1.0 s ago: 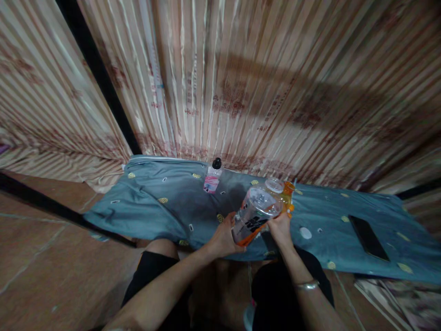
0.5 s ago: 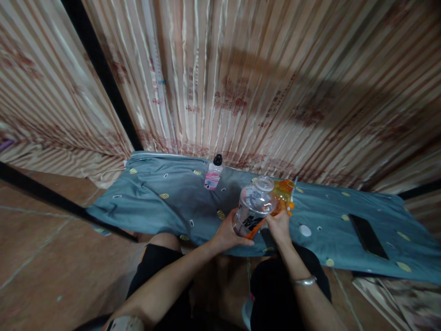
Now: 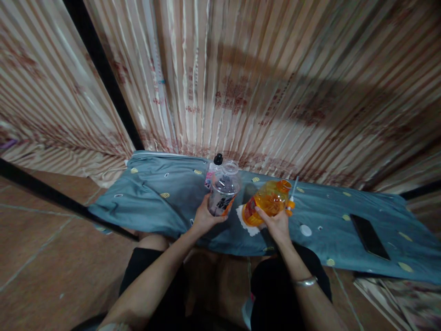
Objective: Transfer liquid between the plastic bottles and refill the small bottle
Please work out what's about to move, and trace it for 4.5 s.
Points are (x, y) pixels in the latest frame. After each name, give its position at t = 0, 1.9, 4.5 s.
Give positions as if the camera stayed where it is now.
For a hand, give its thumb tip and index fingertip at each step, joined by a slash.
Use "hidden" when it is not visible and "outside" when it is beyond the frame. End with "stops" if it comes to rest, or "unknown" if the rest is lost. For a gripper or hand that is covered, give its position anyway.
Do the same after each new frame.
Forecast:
clear plastic cup with domed lid: (223, 192) (212, 193) (212, 193)
orange pump head with tube: (291, 204) (291, 204) (439, 162)
right hand: (254, 206)/(262, 201) (255, 215)/(258, 197) (397, 169)/(384, 158)

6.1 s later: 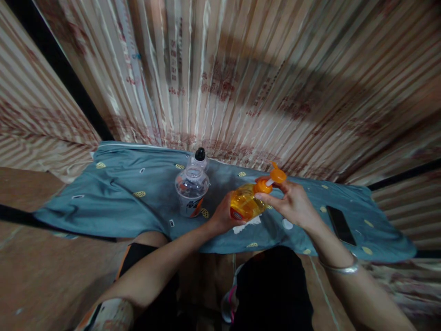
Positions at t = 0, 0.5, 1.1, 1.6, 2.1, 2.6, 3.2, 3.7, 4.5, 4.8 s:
right hand: (253, 194)/(257, 188) (261, 197)/(254, 179) (260, 198)/(257, 181) (258, 198)/(260, 175) (257, 197)/(260, 177) (256, 195)/(259, 176) (260, 195)/(255, 184) (255, 193)/(255, 186) (253, 196)/(254, 182) (251, 191)/(254, 184)

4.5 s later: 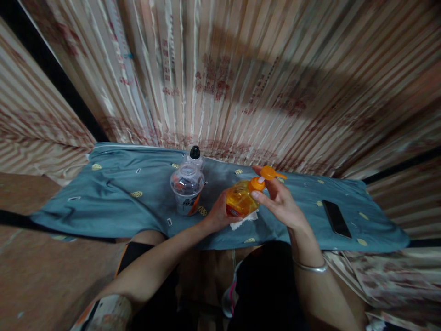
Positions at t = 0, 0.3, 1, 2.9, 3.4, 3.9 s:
white paper tissue: (244, 220) (244, 220) (244, 220) (262, 192) (248, 180) (248, 200)
right hand: (247, 192)/(248, 178) (245, 187)/(248, 180) (245, 196)/(257, 180) (251, 212)/(254, 194) (223, 194)/(214, 184) (246, 221)/(250, 204)

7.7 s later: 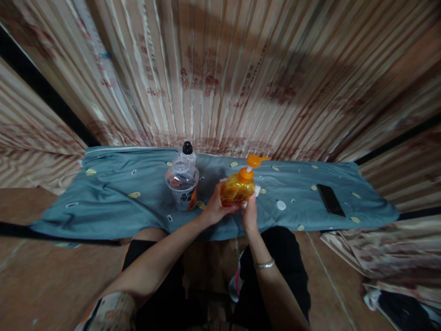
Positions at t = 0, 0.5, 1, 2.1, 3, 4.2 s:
orange pump head with tube: (249, 169) (248, 169) (249, 170) (252, 163) (257, 162) (245, 167)
left hand: (241, 210)/(228, 182) (240, 211)/(227, 178) (239, 209)/(226, 178) (231, 213)/(230, 189) (225, 209)/(229, 188) (234, 208)/(228, 188)

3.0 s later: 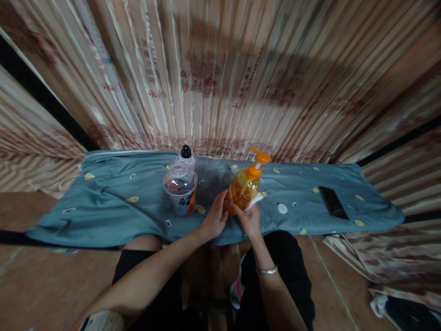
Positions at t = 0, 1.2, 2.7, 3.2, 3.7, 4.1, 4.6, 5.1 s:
clear bottle of orange liquid: (244, 189) (233, 192) (265, 197) (275, 176) stops
orange pump head with tube: (258, 165) (246, 170) (292, 172) (297, 153) stops
white paper tissue: (254, 201) (263, 197) (232, 196) (233, 201) (233, 202) (232, 206) (228, 209) (228, 211)
left hand: (225, 214)/(229, 192) (234, 213)/(229, 192) (252, 230)/(248, 194) (229, 222)/(236, 221) (227, 217)/(232, 222) (220, 219)/(228, 222) (212, 221)/(220, 201) (216, 212)/(208, 192)
right hand: (230, 202)/(237, 197) (265, 198)/(257, 204) (247, 204)/(276, 189) (262, 177)/(289, 168) (263, 174)/(294, 165) (263, 189)/(287, 178) (236, 199)/(232, 196) (236, 194)/(235, 194)

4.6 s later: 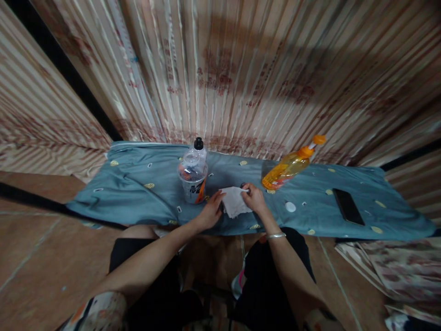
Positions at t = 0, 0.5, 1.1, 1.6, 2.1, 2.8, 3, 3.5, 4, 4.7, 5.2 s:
white paper tissue: (235, 201) (234, 202) (233, 203) (228, 205) (230, 204) (223, 196) stops
small pink-labelled bottle with black cap: (198, 154) (198, 154) (198, 154) (197, 155) (211, 167) (238, 189) (242, 192) (241, 198) (240, 203) (239, 200) (239, 199)
left hand: (218, 212)/(227, 194) (222, 203)/(216, 184) (226, 220)/(228, 198) (222, 219)/(227, 200) (223, 216)/(227, 195) (241, 207)/(235, 196) (241, 212)/(236, 197) (239, 219)/(234, 203) (239, 224)/(235, 212) (238, 219)/(232, 200) (237, 218)/(232, 200)
right hand: (243, 192)/(239, 190) (243, 187)/(243, 187) (246, 201)/(246, 194) (201, 167)/(208, 147) unknown

